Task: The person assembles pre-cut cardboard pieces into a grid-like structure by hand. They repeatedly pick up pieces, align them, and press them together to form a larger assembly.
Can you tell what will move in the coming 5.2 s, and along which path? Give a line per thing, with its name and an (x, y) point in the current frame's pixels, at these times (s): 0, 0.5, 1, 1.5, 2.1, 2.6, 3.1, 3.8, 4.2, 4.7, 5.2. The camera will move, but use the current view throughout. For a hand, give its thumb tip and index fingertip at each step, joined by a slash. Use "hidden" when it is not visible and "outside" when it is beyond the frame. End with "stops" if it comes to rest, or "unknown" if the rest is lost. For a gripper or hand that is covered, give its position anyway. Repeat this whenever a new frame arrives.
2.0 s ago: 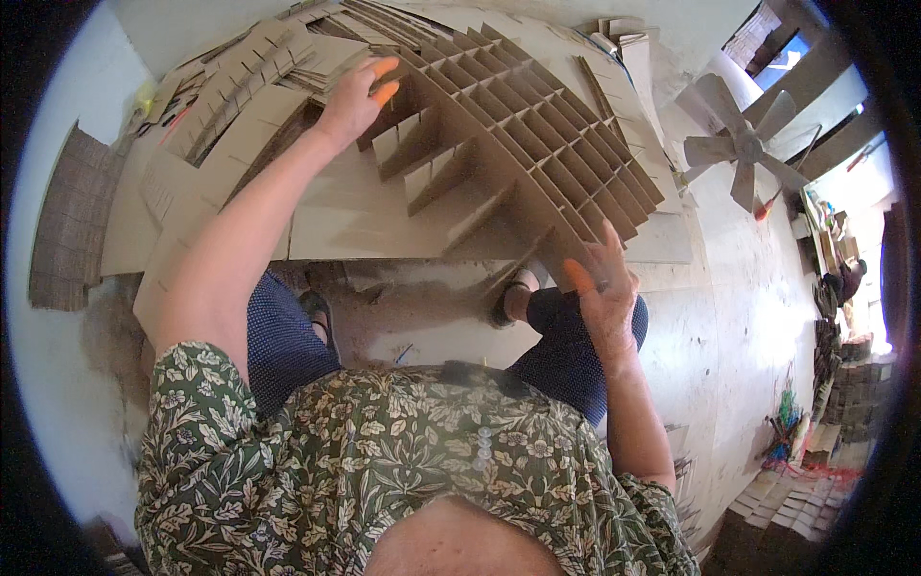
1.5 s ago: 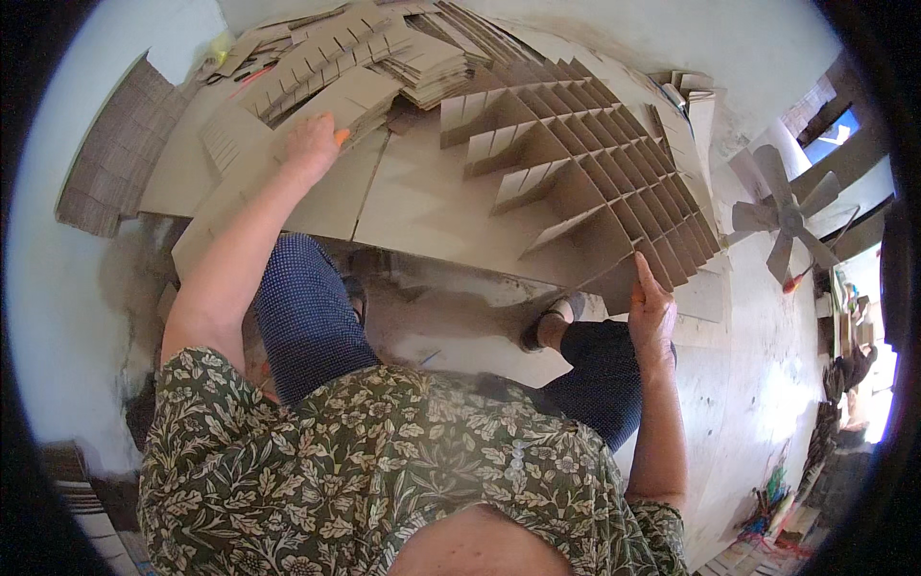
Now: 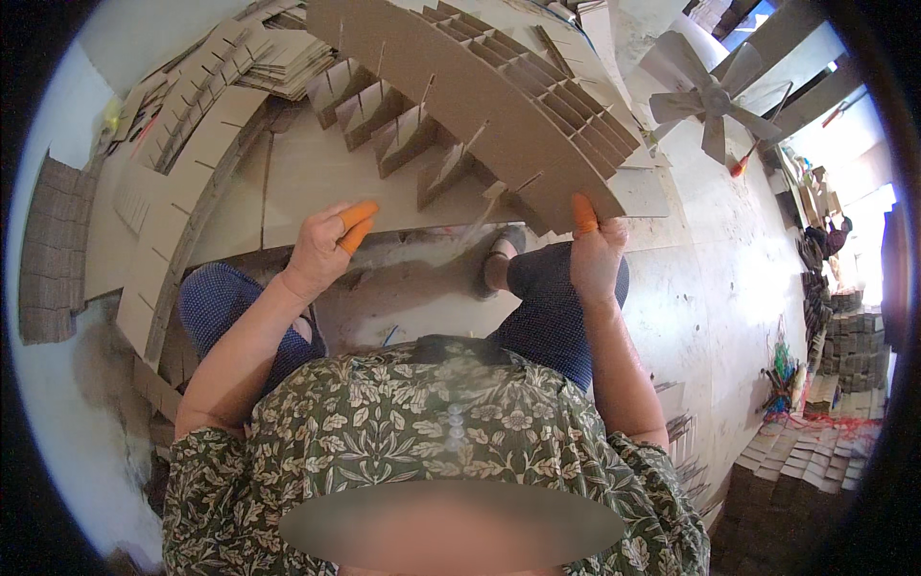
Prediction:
assembled cardboard grid: (525, 89) (525, 89) (525, 89) (525, 89) (525, 89) (525, 89) (481, 104) (485, 92) stops
long slotted cardboard strip: (468, 108) (461, 102) (467, 94) (466, 95) (464, 109) (441, 129) (437, 139) (437, 139) hidden hidden hidden
long slotted cardboard strip: (180, 194) (180, 194) (180, 194) (180, 194) (180, 194) (180, 194) (180, 194) (159, 206) (410, 123) (448, 110) (423, 119)
left hand: (368, 225)/(373, 208) (371, 228)/(377, 210) (501, 204)/(479, 186) (455, 199)/(455, 172) (367, 23)/(383, 8) (366, 81)/(374, 61) (325, 163)/(320, 142) (221, 122)/(221, 119) (379, 199)/(387, 154) (348, 203)/(352, 182) (347, 201)/(351, 183)
right hand: (579, 200)/(576, 191) (568, 199)/(568, 189) (568, 201)/(568, 191) (565, 213)/(567, 201) (554, 211)/(555, 200) (543, 211)/(559, 168) (566, 221)/(553, 188) (548, 195)/(553, 166) (584, 156)/(576, 143) (568, 211)/(567, 198) (540, 221)/(540, 206)

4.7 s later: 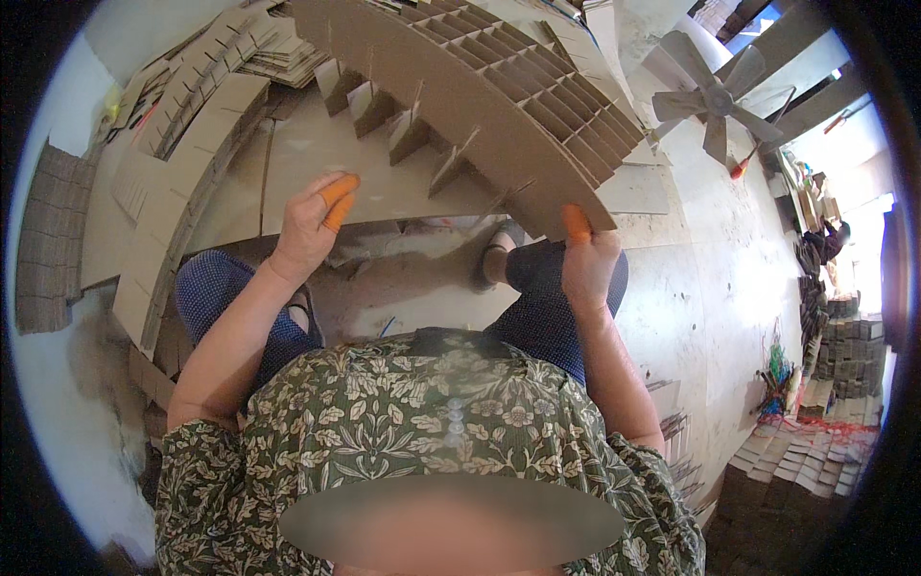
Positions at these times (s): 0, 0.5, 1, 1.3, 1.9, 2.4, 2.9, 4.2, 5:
assembled cardboard grid: (518, 84) (518, 84) (518, 84) (518, 84) (518, 84) (518, 84) (463, 85) (475, 110) (761, 328)
long slotted cardboard strip: (453, 108) (427, 116) (421, 113) (431, 117) (426, 117) (397, 96) (409, 111) hidden hidden
left hand: (352, 198)/(356, 178) (351, 196)/(355, 178) (368, 202)/(373, 185) (414, 221)/(417, 202) (473, 224)/(477, 209) (391, 140)/(382, 125) (409, 158)/(410, 147) (429, 174)/(422, 149) (394, 241)/(403, 237)
right hand: (570, 211)/(568, 198) (541, 219)/(541, 204) (545, 215)/(543, 186) (551, 212)/(545, 182) (541, 227)/(539, 200) (483, 148)/(470, 93) (494, 152)/(471, 102) (545, 131)/(581, 125) (734, 323)/(748, 305)

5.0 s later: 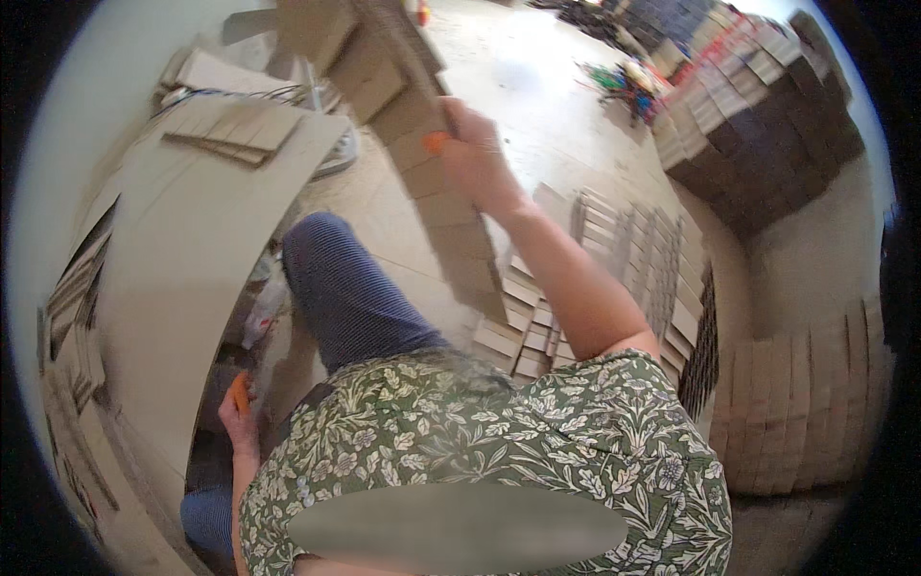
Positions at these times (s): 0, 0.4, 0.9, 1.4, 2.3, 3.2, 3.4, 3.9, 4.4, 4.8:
assembled cardboard grid: (410, 122) (740, 148) (683, 330) (711, 302) (626, 296) hidden hidden hidden hidden hidden
long slotted cardboard strip: (233, 122) (233, 122) (233, 122) (233, 122) (233, 122) (201, 118) (188, 130) (167, 144) (118, 289) (113, 372)
left hand: (240, 387)/(243, 376) (267, 408)/(265, 405) (239, 402)/(238, 403) (241, 401)/(242, 404) (217, 394)/(214, 385) (222, 390)/(219, 380) (227, 391)/(225, 379) (217, 384)/(213, 372) (141, 325)/(153, 323) (135, 432)/(137, 427)
right hand: (432, 135)/(427, 109) (731, 235)/(740, 217) (655, 363)/(664, 357) (686, 356)/(699, 351) (563, 223)/(562, 224) (251, 147)/(248, 140) (224, 163)/(224, 155) (196, 177)/(191, 174) (161, 357)/(148, 353) (152, 321)/(142, 316)

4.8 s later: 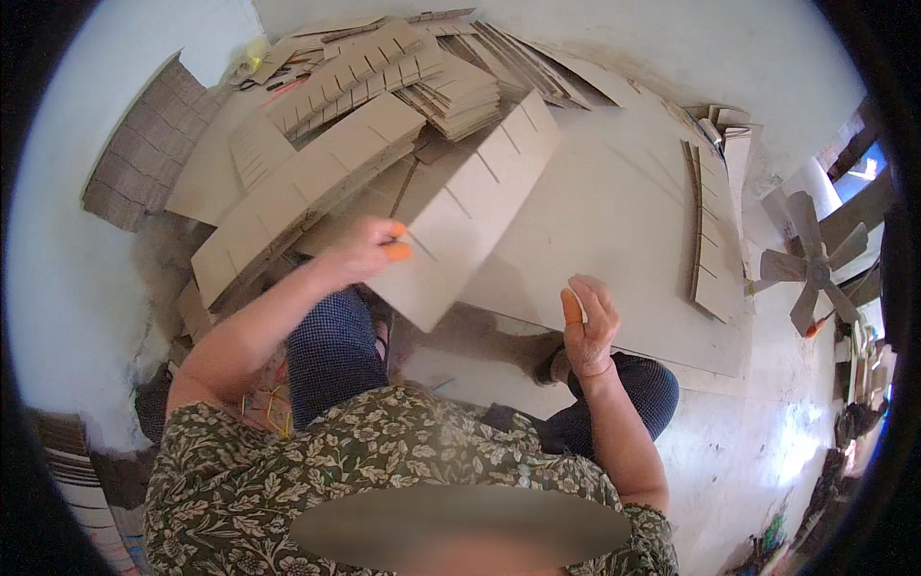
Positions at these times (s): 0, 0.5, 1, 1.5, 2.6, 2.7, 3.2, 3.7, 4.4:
long slotted cardboard strip: (468, 202) (439, 220) (643, 190) (635, 152) (655, 245) (656, 246) (688, 264) (737, 285) (643, 184)
closely slotted cardboard strip: (259, 148) (259, 148) (259, 148) (260, 152) (593, 257) (592, 264) (586, 267) (556, 257) (515, 273)
left hand: (408, 256)/(412, 251) (362, 255)/(371, 251) (426, 170)/(427, 167) (243, 157)/(246, 163) (503, 314)/(548, 276) (523, 305)/(565, 262) (540, 358)/(578, 301) (576, 294)/(586, 286) (593, 222)/(592, 220)
right hand: (566, 296)/(572, 283) (555, 289)/(556, 283) (630, 285)/(636, 268) (647, 289)/(662, 250) (640, 332)/(671, 301) (641, 336)/(671, 305) (660, 350)/(692, 328) (695, 370)/(727, 357) (662, 285)/(680, 245)

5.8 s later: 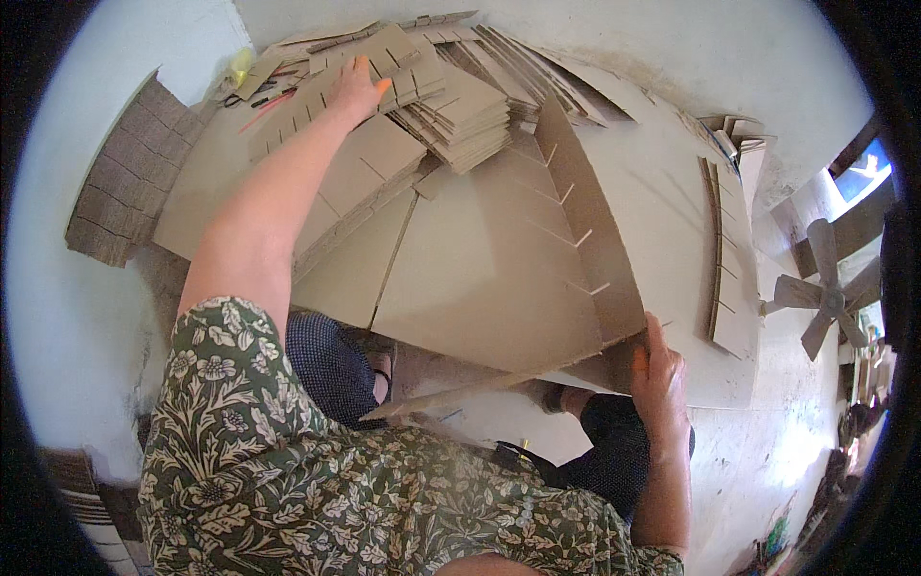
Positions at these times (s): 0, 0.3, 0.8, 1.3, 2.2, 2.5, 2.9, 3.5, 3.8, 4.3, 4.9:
long slotted cardboard strip: (597, 230) (604, 239) (635, 221) (634, 249) (603, 264) (625, 252) (622, 247) (629, 234) (623, 236) (629, 252) (626, 244)
closely slotted cardboard strip: (504, 383) (511, 404) (519, 390) (516, 376) (494, 386) (516, 385) (508, 406) (513, 414) (517, 400) (524, 395) (522, 407)
closely slotted cardboard strip: (328, 94) (327, 92) (398, 121) (465, 280) (475, 318) (510, 320) (506, 342) (507, 374) (513, 361) (524, 361) (518, 380)
closely slotted cardboard strip: hidden hidden hidden (363, 99) (363, 99) (363, 99) (348, 94) (449, 199) (480, 315) (509, 288) (519, 315)
closely slotted cardboard strip: hidden hidden hidden hidden hidden hidden hidden (364, 99) (364, 99) (364, 99) (342, 97)
left hand: (385, 81)/(364, 61) (381, 72)/(370, 66) (489, 73)/(477, 74) (593, 261)/(579, 261) (608, 260)/(599, 261) (473, 103)/(461, 81) (410, 78)/(395, 77) (526, 158)/(508, 165) (578, 209)/(560, 221) (574, 191)/(567, 185) (400, 81)/(387, 84)
right hand: (642, 351)/(645, 320) (652, 369)/(654, 343) (660, 377)/(662, 361) (658, 350)/(664, 328) (640, 355)/(638, 345) (666, 357)/(675, 329) (647, 315)/(659, 267) (656, 329)/(659, 321) (659, 319)/(663, 318) (658, 311)/(659, 303) (646, 264)/(652, 220)

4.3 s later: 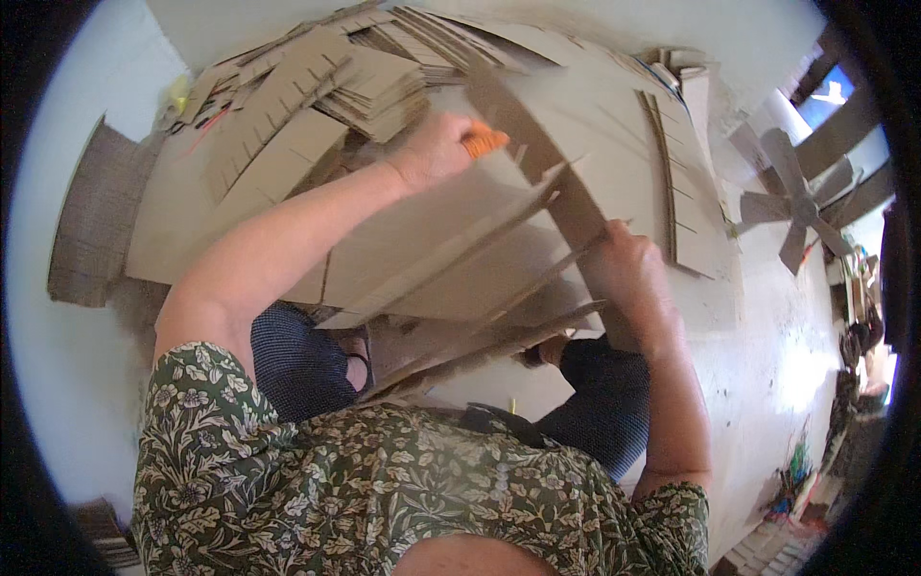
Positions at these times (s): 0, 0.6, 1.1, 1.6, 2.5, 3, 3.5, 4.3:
long slotted cardboard strip: (568, 194) (564, 187) (567, 189) (565, 193) (561, 195) (549, 189) (541, 188) (570, 198)
closely slotted cardboard strip: (489, 353) (492, 365) (509, 360) (496, 361) (497, 362) (495, 358) (491, 358) (521, 369)
closely slotted cardboard strip: (482, 320) (482, 339) (487, 344) (484, 332) (485, 334) (480, 330) (475, 330) (503, 346)
closely slotted cardboard strip: (446, 252) (461, 276) (463, 293) (468, 308) (465, 308) (458, 301) (450, 301) (484, 309)
closely slotted cardboard strip: (273, 108) (267, 105) (323, 157) (427, 255) (401, 242) (396, 243) (400, 248) (443, 244)
left hand: (498, 146)/(493, 141) (320, 76)/(309, 82) (419, 69)/(401, 81) (508, 154)/(490, 161) (509, 162)/(495, 163) (498, 153)/(485, 161) (493, 156)/(481, 159) (321, 81)/(311, 76)
right hand: (609, 248)/(609, 240) (589, 204)/(587, 158) (600, 218)/(598, 198) (594, 215)/(591, 204) (591, 221)/(591, 216) (581, 212)/(582, 207) (576, 208)/(576, 204) (604, 213)/(602, 209)

